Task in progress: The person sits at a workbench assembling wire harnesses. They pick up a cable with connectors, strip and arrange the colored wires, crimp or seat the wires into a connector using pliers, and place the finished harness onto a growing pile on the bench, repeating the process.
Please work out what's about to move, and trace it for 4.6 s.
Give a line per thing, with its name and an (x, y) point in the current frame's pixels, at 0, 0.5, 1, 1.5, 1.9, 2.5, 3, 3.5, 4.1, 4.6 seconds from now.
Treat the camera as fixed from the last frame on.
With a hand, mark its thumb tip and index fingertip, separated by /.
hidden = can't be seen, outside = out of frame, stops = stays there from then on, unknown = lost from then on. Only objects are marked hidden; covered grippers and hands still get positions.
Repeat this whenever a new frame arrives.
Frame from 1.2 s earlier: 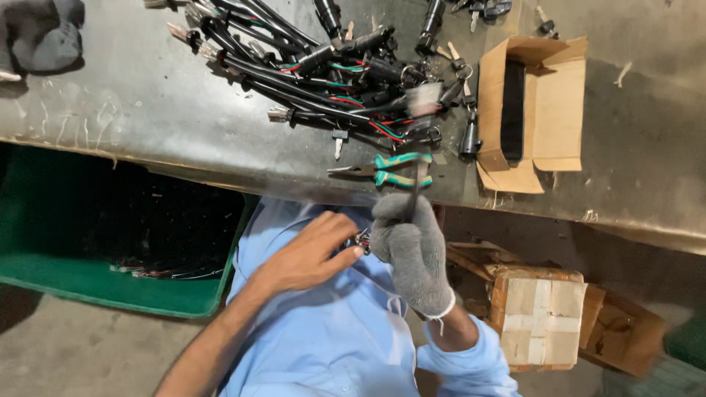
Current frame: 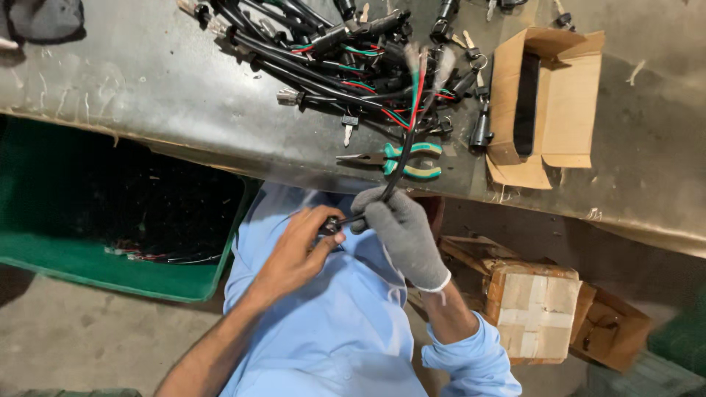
black switch harness with colored wires: (392, 185) (403, 208) (400, 209) (396, 201) (389, 188) (390, 192) (392, 201) (391, 208) (374, 187) (377, 182)
green-handled needle-nose pliers: (390, 161) (390, 161) (390, 161) (390, 161) (390, 161) (387, 223) (355, 236) (357, 229) (358, 243) (355, 241)
left hand: (344, 242)/(340, 218) (335, 230)/(331, 212) (342, 243)/(348, 225) (350, 234)/(353, 219) (335, 217)/(339, 204) (337, 248)/(331, 221) (339, 249)/(333, 227) (336, 252)/(334, 233) (335, 233)/(322, 212) (337, 230)/(323, 206)
right hand: (370, 210)/(361, 207) (351, 233)/(349, 216) (349, 243)/(356, 226) (358, 231)/(363, 217) (373, 207)/(381, 184) (365, 213)/(358, 213) (344, 242)/(348, 215) (348, 233)/(349, 215) (345, 247)/(358, 234) (340, 246)/(353, 236)

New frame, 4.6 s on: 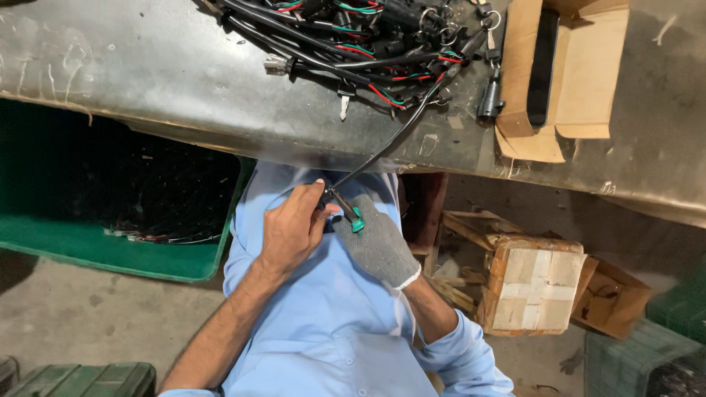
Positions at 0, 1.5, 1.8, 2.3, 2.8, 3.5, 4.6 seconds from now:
black switch harness with colored wires: (377, 157) (99, 166) hidden hidden hidden hidden hidden
green-handled needle-nose pliers: (355, 219) (383, 149) (382, 126) stops
black switch harness with colored wires: hidden hidden hidden hidden (329, 212) (357, 165) (405, 198)
left hand: (335, 209)/(321, 183) (214, 185)/(150, 175) (253, 140)/(243, 121) (353, 111)/(375, 98) (312, 213)/(297, 192) (288, 199)/(263, 134) (318, 215)/(322, 195)
right hand: (340, 224)/(353, 214) (370, 162)/(382, 131) (366, 148)/(389, 128) (442, 160)/(472, 135) (355, 221)/(355, 206) (352, 208)/(350, 183) (374, 195)/(368, 196)

